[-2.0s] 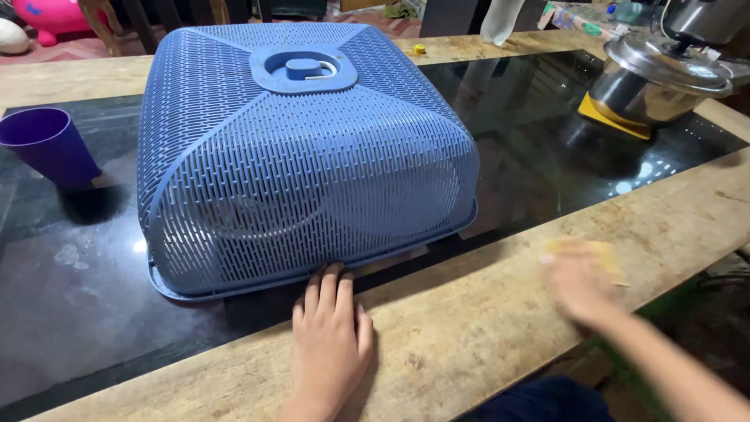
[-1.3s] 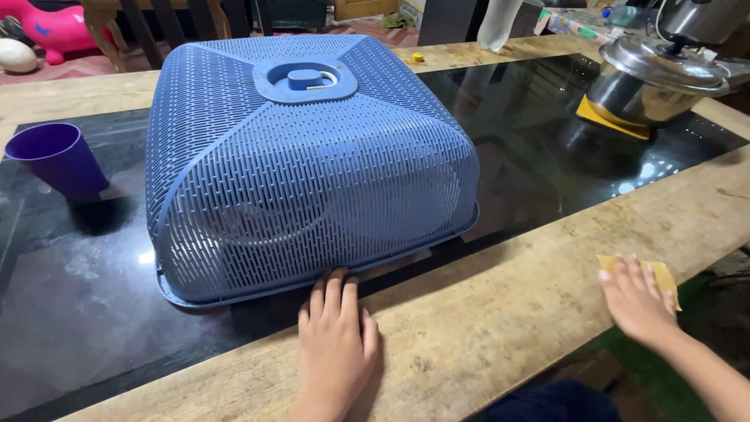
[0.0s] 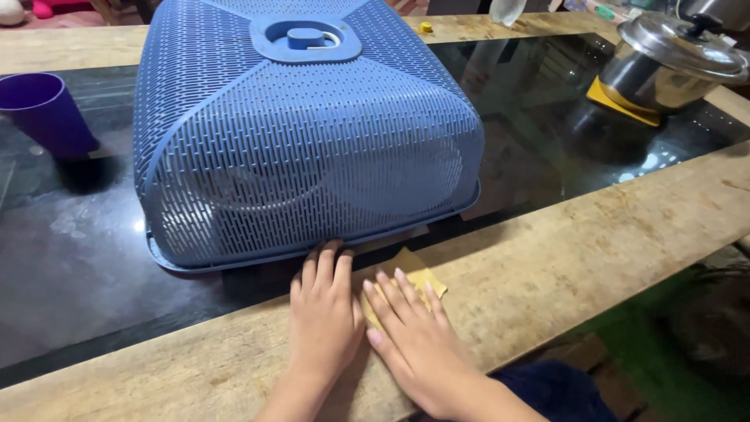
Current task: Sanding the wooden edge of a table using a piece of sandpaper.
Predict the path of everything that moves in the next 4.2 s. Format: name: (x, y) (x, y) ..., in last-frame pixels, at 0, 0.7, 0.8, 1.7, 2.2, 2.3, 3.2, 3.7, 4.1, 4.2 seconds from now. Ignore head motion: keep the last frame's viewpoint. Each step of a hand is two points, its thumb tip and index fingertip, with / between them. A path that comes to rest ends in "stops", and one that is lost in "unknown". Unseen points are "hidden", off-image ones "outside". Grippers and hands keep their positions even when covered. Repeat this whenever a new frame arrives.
yellow sandpaper piece: (402, 287) (506, 244) (430, 252) (484, 250) (581, 263) (622, 258) (568, 258) (467, 253) (521, 252) (584, 234)
right hand: (380, 325)/(378, 280) (468, 262)/(474, 257) (411, 308)/(406, 284) (458, 282)/(457, 279) (555, 270)/(561, 248) (586, 251)/(603, 227) (544, 275)/(545, 250) (432, 295)/(430, 277) (503, 283)/(495, 248) (550, 245)/(549, 234)

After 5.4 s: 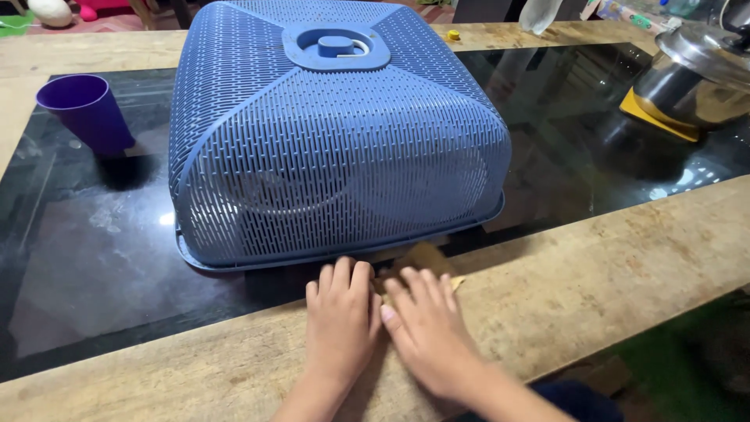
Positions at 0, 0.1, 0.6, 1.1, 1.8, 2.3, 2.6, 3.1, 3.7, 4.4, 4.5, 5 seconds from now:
yellow sandpaper piece: (420, 272) (418, 273) (525, 247) (441, 270) (445, 256) (581, 255) (573, 247) (415, 286) (576, 249) (665, 264) (656, 261) (523, 305)
left hand: (375, 295)/(365, 274) (372, 293)/(366, 277) (372, 289)/(364, 277) (369, 286)/(363, 273) (371, 290)/(362, 277) (366, 291)/(358, 282) (369, 290)/(358, 282) (365, 282)/(357, 279) (372, 283)/(357, 263) (376, 289)/(360, 255) stops
right hand: (389, 315)/(398, 285) (405, 302)/(401, 277) (511, 259)/(518, 240) (440, 282)/(436, 264) (432, 282)/(434, 267) (574, 263)/(575, 244) (554, 258)/(561, 244) (417, 306)/(411, 278) (535, 257)/(559, 242) (620, 252)/(623, 238) (611, 246)/(622, 235) (502, 348)/(509, 291)

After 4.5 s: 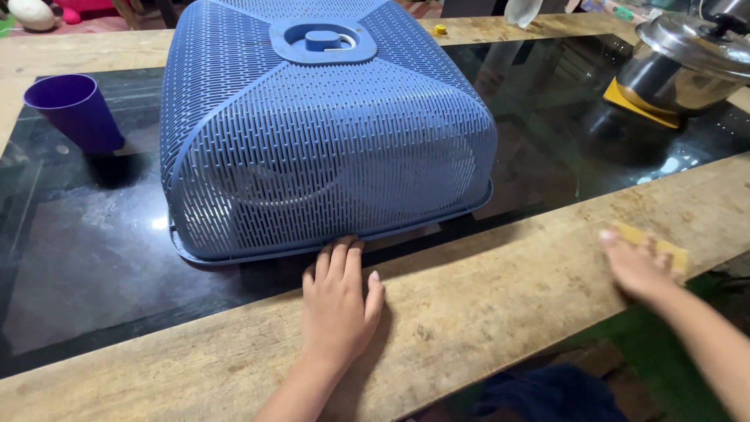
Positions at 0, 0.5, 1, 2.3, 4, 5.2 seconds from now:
yellow sandpaper piece: (648, 251) (517, 294) (635, 255) (635, 277) hidden hidden
left hand: (374, 278)/(357, 244) (376, 280)/(359, 245) (383, 283)/(368, 251) (521, 307)/(517, 255) (643, 166)/(636, 139) (662, 158)/(644, 129)
right hand: (604, 237)/(615, 227) (498, 337)/(504, 281) (584, 249)/(603, 227) (599, 267)/(626, 261) unknown

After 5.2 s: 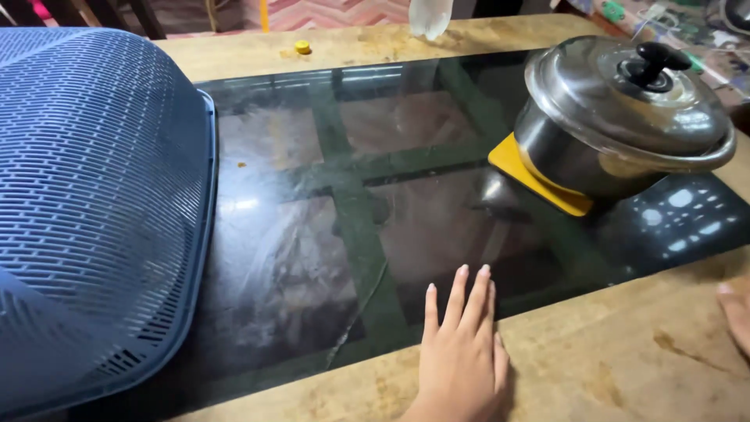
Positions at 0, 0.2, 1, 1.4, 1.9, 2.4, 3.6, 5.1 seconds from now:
yellow sandpaper piece: hidden hidden (686, 232) outside (660, 235) outside (695, 235) (726, 200)
left hand: (504, 340)/(489, 282) (593, 335)/(581, 281) (701, 267)/(679, 225) (681, 261)/(659, 217) (656, 268)/(648, 231) (665, 254)/(643, 213) (677, 247)/(658, 211) (672, 249)/(654, 212)

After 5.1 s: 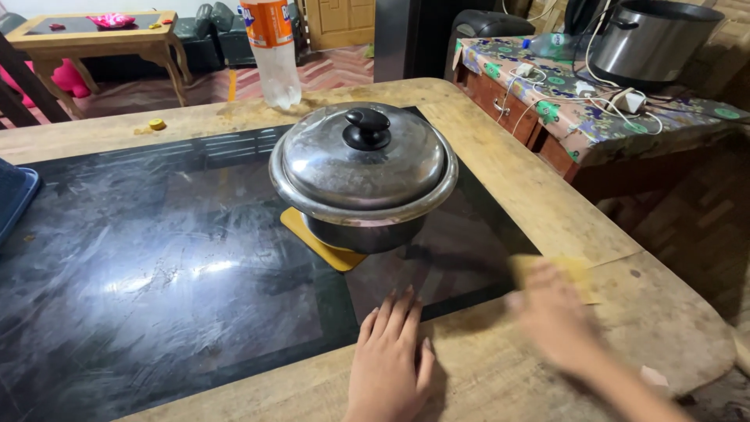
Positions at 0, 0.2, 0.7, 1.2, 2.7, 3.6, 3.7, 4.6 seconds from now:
yellow sandpaper piece: (553, 280) (488, 318) (606, 267) (575, 280) (607, 320) (688, 352) (694, 325) (621, 254)
left hand: (427, 345)/(415, 300) (427, 344)/(414, 300) (425, 343)/(413, 297) (420, 336)/(408, 293) (416, 341)/(408, 294) (569, 388)/(563, 325) (587, 380)/(580, 316) (602, 340)/(576, 279)
right hand: (514, 296)/(541, 271) (478, 354)/(488, 314) (566, 269)/(564, 271) (554, 305)/(554, 285) (573, 351)/(575, 309) (624, 368)/(639, 335) (639, 341)/(669, 305) (593, 265)/(585, 244)

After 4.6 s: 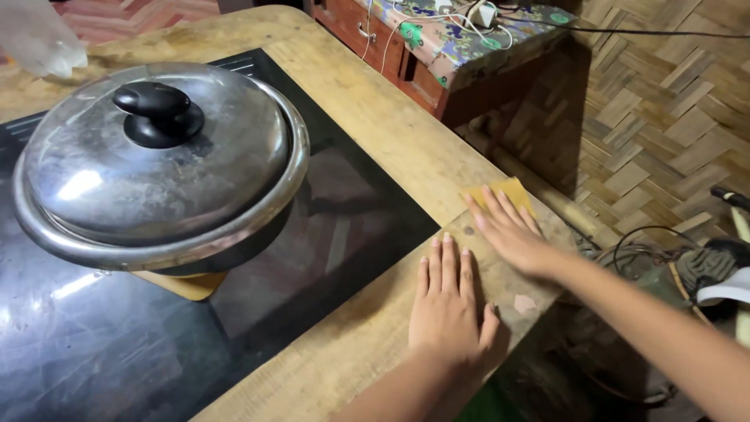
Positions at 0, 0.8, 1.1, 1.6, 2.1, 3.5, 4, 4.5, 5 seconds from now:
yellow sandpaper piece: (500, 202) (445, 192) (399, 135) (501, 186) (435, 142) (454, 153) (503, 143) (433, 143) (480, 177)
left hand: (493, 307)/(462, 248) (457, 287)/(425, 240) (453, 264)/(432, 228) (409, 161)/(379, 143) (408, 147)/(375, 123) (398, 133)/(370, 116) stops
right hand: (478, 220)/(469, 196) (439, 217)/(423, 196) (385, 154)/(373, 141) (491, 216)/(465, 192) (424, 160)/(424, 118) (446, 160)/(442, 149) (505, 115)/(474, 137) (430, 138)/(418, 155) (476, 163)/(458, 166)

